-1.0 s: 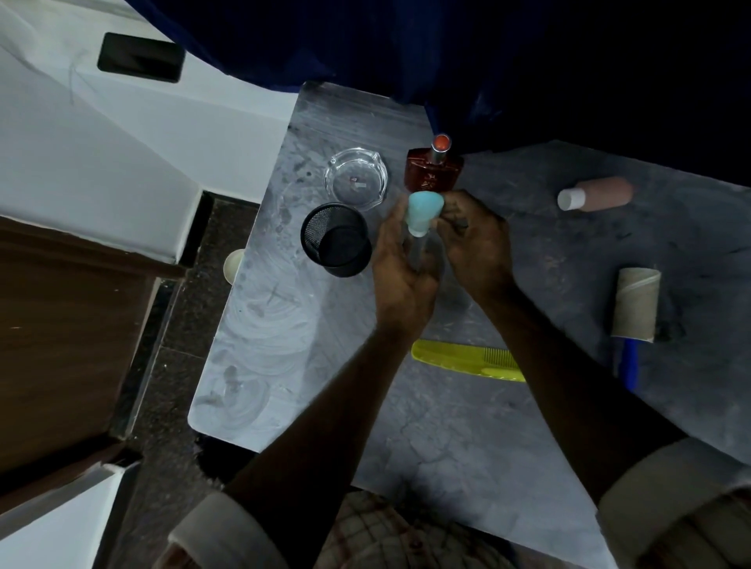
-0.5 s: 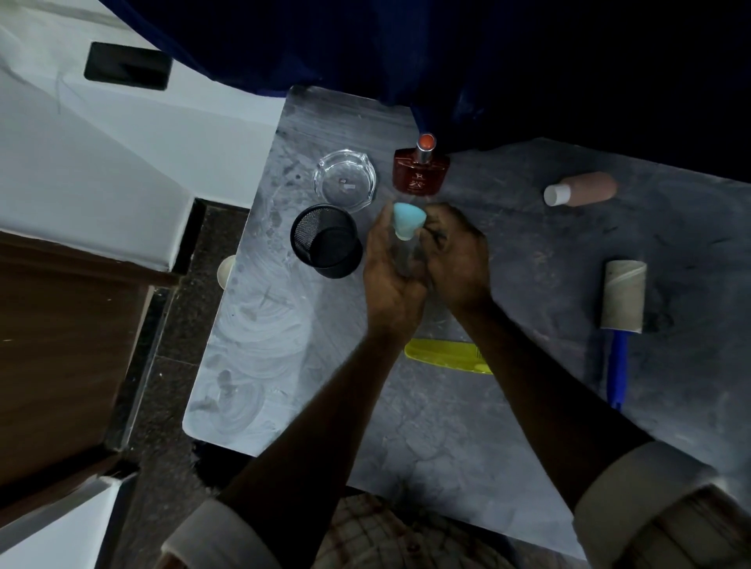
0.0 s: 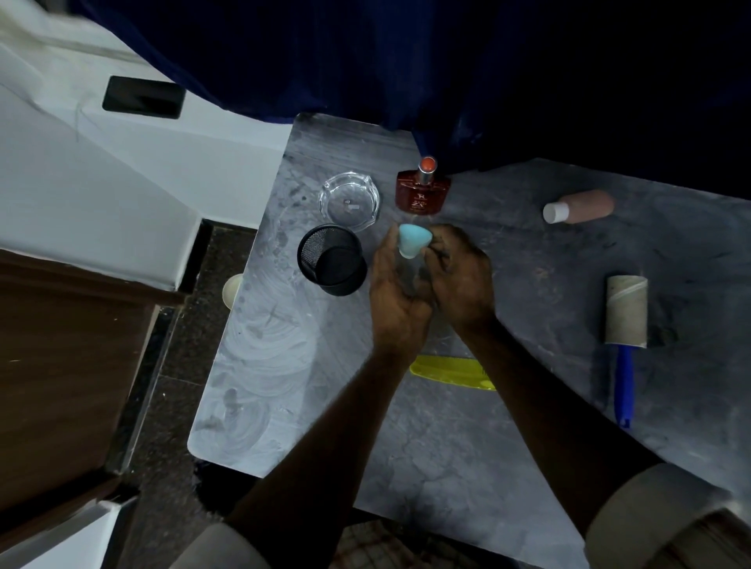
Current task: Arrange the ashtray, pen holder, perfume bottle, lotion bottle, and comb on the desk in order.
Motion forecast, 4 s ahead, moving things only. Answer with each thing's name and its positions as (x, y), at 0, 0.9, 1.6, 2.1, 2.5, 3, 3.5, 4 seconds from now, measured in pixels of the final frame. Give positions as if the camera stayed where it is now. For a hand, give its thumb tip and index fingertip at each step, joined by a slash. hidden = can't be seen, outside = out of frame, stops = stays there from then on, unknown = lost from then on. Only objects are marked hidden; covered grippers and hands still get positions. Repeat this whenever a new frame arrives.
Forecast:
pink lotion bottle with white cap: (580, 208) (580, 208) (580, 208) (587, 208) (572, 222) (413, 290) (394, 280) (400, 279)
left hand: (420, 270)/(392, 232) (420, 273)/(391, 237) (468, 315)/(447, 275) (590, 230)/(581, 188) (575, 246)/(544, 220) (425, 310)/(396, 285) (407, 292)/(374, 271) (408, 290)/(379, 269)
right hand: (429, 248)/(427, 231) (429, 245)/(427, 230) (495, 272)/(501, 250) (588, 291)/(591, 268) (585, 271)/(592, 255) (420, 295)/(419, 275) (403, 285)/(401, 265) (408, 287)/(409, 263)

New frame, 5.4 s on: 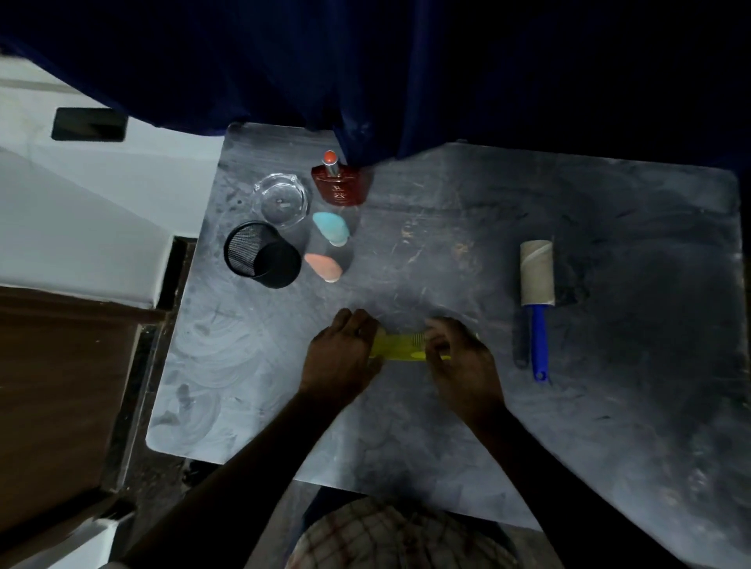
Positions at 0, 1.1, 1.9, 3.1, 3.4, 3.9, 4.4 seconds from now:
yellow comb: (406, 346) (390, 248) (382, 249) stops
lint roller with blue handle: (537, 299) (537, 299) (537, 299) (537, 299) (538, 300) (473, 268) (411, 249)
left hand: (379, 361)/(372, 329) (384, 303)/(372, 295) (382, 304)/(361, 284) (518, 350)/(514, 332) (521, 353)/(533, 338) (466, 325)/(468, 306) (404, 308)/(399, 282)
right hand: (433, 341)/(430, 318) (399, 233)/(404, 218) (395, 230)/(398, 211) (556, 340)/(568, 335) (548, 340)/(556, 345) (475, 314)/(475, 315) (406, 292)/(407, 295)

